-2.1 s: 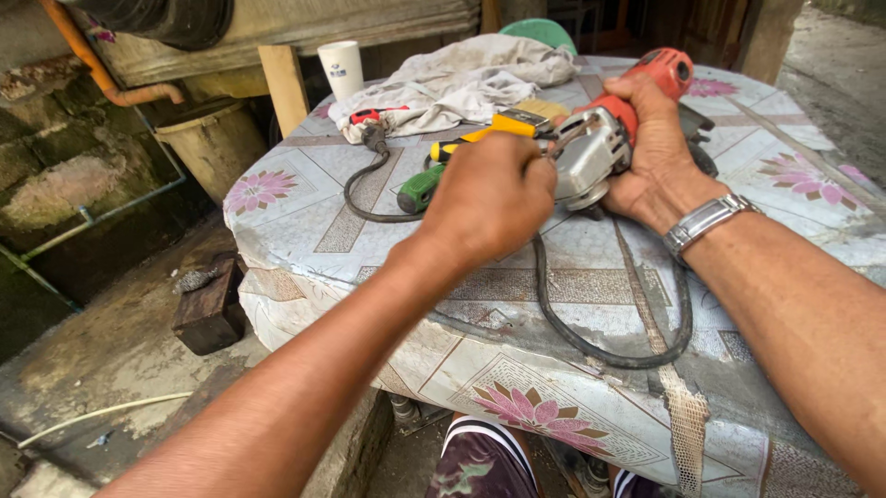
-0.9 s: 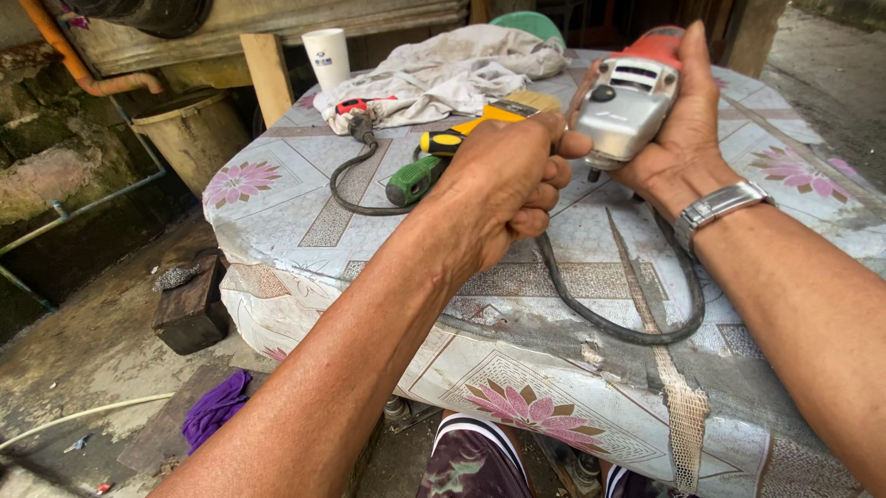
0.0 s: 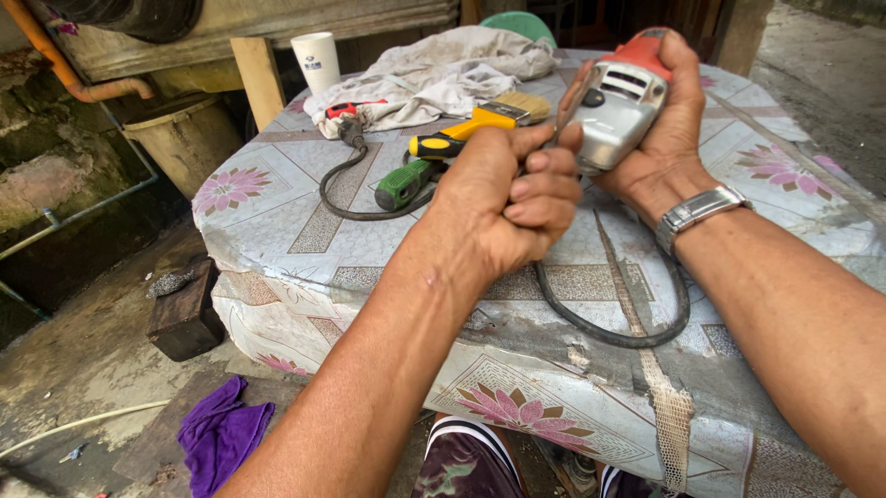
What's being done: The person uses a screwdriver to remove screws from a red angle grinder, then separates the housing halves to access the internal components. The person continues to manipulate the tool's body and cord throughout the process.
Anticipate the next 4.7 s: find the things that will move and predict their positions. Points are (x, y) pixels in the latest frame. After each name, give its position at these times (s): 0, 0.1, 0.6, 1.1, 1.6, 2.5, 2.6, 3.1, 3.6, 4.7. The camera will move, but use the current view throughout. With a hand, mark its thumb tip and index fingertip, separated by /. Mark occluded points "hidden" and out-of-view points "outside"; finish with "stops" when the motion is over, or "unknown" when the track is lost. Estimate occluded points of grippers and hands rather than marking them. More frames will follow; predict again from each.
red angle grinder: (627, 94) (622, 98) (617, 90) (606, 94) (605, 99) (597, 76) (598, 76) (603, 81) (603, 72) (609, 72)
black grinder end cap with power cord: hidden hidden hidden hidden hidden (688, 90) (689, 92) (690, 100) (691, 108) (696, 112)
black-handled screwdriver: (556, 136) (551, 137) (552, 121) (538, 125) (539, 135) (482, 138) (482, 133) (490, 137) (511, 190) (499, 118)
left hand: (547, 124)/(563, 132) (534, 137)/(554, 149) (538, 139)/(544, 150) (531, 140)/(520, 160) (531, 149)/(531, 189) (548, 143)/(521, 146) (543, 140)/(527, 152) (548, 141)/(533, 155) (540, 125)/(548, 129) (539, 120)/(540, 130)
right hand: (671, 33)/(605, 63) (668, 31)/(607, 67) (649, 33)/(586, 64) (634, 34)/(594, 59) (632, 39)/(596, 57) (623, 41)/(595, 31) (626, 40)/(595, 33) (628, 45)/(601, 35) stops

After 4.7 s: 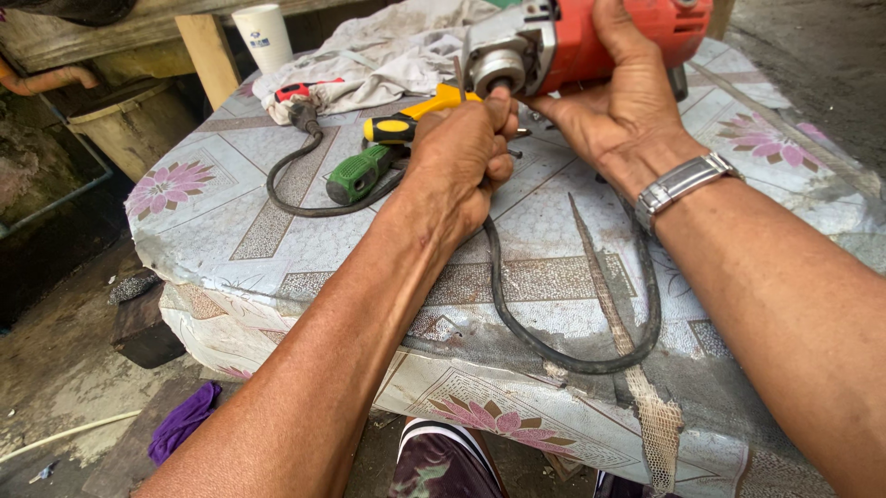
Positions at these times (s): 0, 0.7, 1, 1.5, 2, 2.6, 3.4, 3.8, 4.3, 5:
red angle grinder: (581, 41) (577, 47) (578, 45) (581, 45) (584, 42) (623, 16) (653, 53) (602, 58) (597, 59) (589, 60)
black grinder end cap with power cord: (676, 83) (673, 82) (672, 85) (679, 78) (682, 80) hidden hidden (679, 18) (683, 10) (685, 4)
black-handled screwdriver: (462, 97) (454, 105) (460, 101) (447, 105) (469, 98) (458, 75) (558, 167) hidden hidden (658, 216)
left hand: (506, 98)/(508, 110) (510, 104)/(507, 121) (495, 96)/(514, 105) (513, 105)/(505, 128) (505, 98)/(520, 116) (461, 99)/(458, 72) (560, 166)/(559, 145) (558, 105)/(550, 87) (555, 99)/(530, 89) (549, 99)/(521, 101)
right hand: (604, 3)/outside (602, 2)/outside outside outside/(571, 9) outside outside/(616, 1) outside/(646, 8) (610, 16)/(597, 16) (604, 13)/(593, 13) (604, 9)/(596, 11)

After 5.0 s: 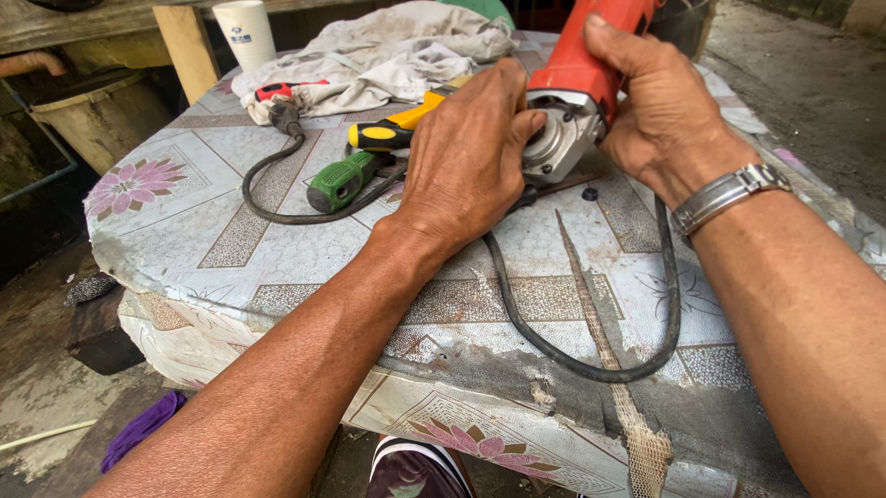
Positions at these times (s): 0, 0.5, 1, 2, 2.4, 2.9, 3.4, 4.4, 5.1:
red angle grinder: (581, 76) (608, 47) (573, 36) (484, 21) (499, 50) (537, 43) (587, 16) (622, 35) (639, 49)
black grinder end cap with power cord: (678, 25) (718, 48) (696, 72) (591, 72) (596, 143) (607, 151) (609, 126) (546, 71) (554, 97)
left hand: (540, 114)/(511, 114) (549, 68)/(474, 53) (521, 18)/(534, 44) outside/(443, 19) outside/(468, 19) (457, 39)/(487, 59) (638, 155)/(607, 142) (567, 64)/(550, 89) (586, 110)/(541, 124)
right hand: (599, 25)/(589, 26) (632, 2)/(618, 0) outside outside/(557, 7) outside/(491, 49) outside/(519, 32) outside/(550, 5) outside/(597, 9) (664, 17)/(632, 12)

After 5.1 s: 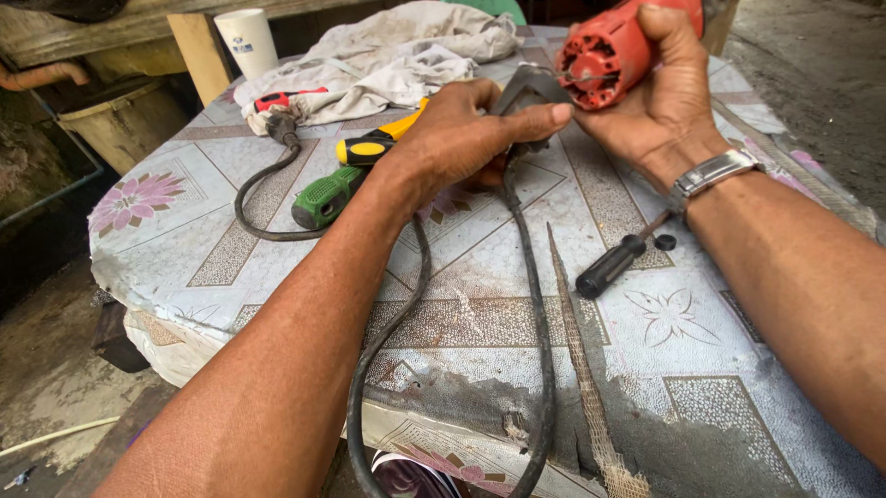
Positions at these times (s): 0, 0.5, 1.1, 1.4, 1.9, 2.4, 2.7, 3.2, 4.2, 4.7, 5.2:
red angle grinder: (623, 48) (611, 50) (606, 52) (606, 53) (607, 54) (611, 45) (608, 44) (616, 50) (603, 52) stops
black grinder end cap with power cord: (530, 104) (539, 117) (546, 111) (542, 104) (523, 97) (531, 101) (531, 104) (534, 89) (532, 93) (537, 91) (542, 79)
left hand: (561, 118)/(521, 131) (565, 115)/(532, 144) (548, 93)/(539, 135) (544, 85)/(531, 126) (495, 64)/(522, 104) (510, 69)/(523, 99) (507, 72)/(522, 116) (534, 106)/(518, 77) (542, 115)/(532, 63) (547, 116)/(532, 54) (552, 107)/(520, 54)
right hand: (645, 14)/(615, 9) (642, 12)/(600, 7) (632, 16)/(592, 17) (624, 15)/(588, 22) (640, 6)/(588, 17) (654, 7)/(590, 8) outside/(583, 11) (633, 31)/(596, 18) (635, 20)/(586, 4) (620, 26)/(576, 8) (608, 13)/(591, 4)

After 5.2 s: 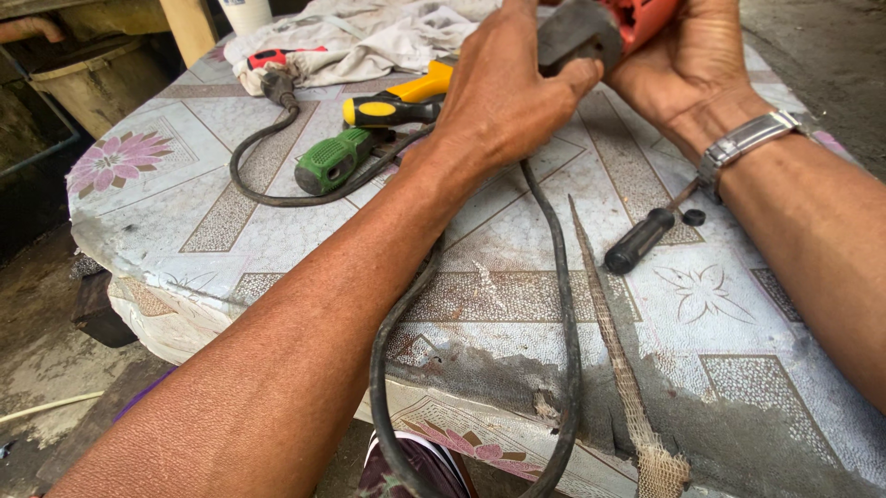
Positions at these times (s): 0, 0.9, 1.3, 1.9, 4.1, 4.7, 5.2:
red angle grinder: (642, 17) hidden hidden (630, 24) hidden hidden (623, 28)
black grinder end cap with power cord: (574, 37) (565, 33) (577, 25) (573, 25) (567, 56) (584, 65) (562, 82)
left hand: (585, 68)/(551, 8) (561, 52)/(527, 14) (571, 31)/(550, 19) (577, 19)/(548, 5) (563, 26)/(553, 51) (597, 67)/(555, 90) (550, 46)/(550, 103)

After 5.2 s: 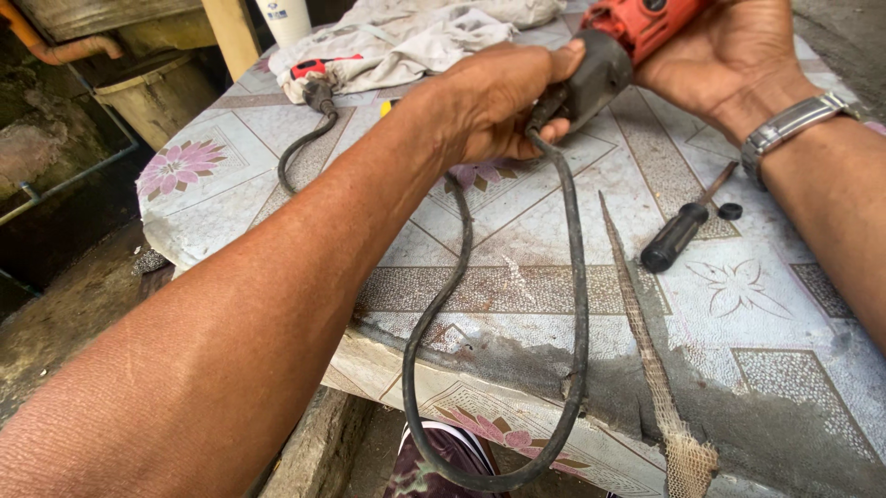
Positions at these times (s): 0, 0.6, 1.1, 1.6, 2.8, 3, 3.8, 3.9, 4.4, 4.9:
red angle grinder: (653, 19) (634, 20) (631, 22) (641, 9) outside outside outside outside outside outside
black grinder end cap with power cord: (591, 76) (578, 82) (579, 79) (578, 80) (565, 71) (569, 64) (552, 72) (556, 63) (562, 40) (568, 29)
left hand: (579, 42)/(579, 98) (571, 43)/(553, 106) (573, 42)/(553, 102) (571, 37)/(545, 98) (565, 46)/(561, 95) (564, 33)/(582, 73) (565, 19)/(557, 58) (570, 5)/(565, 51) outside/(574, 22) (603, 48)/(545, 21)

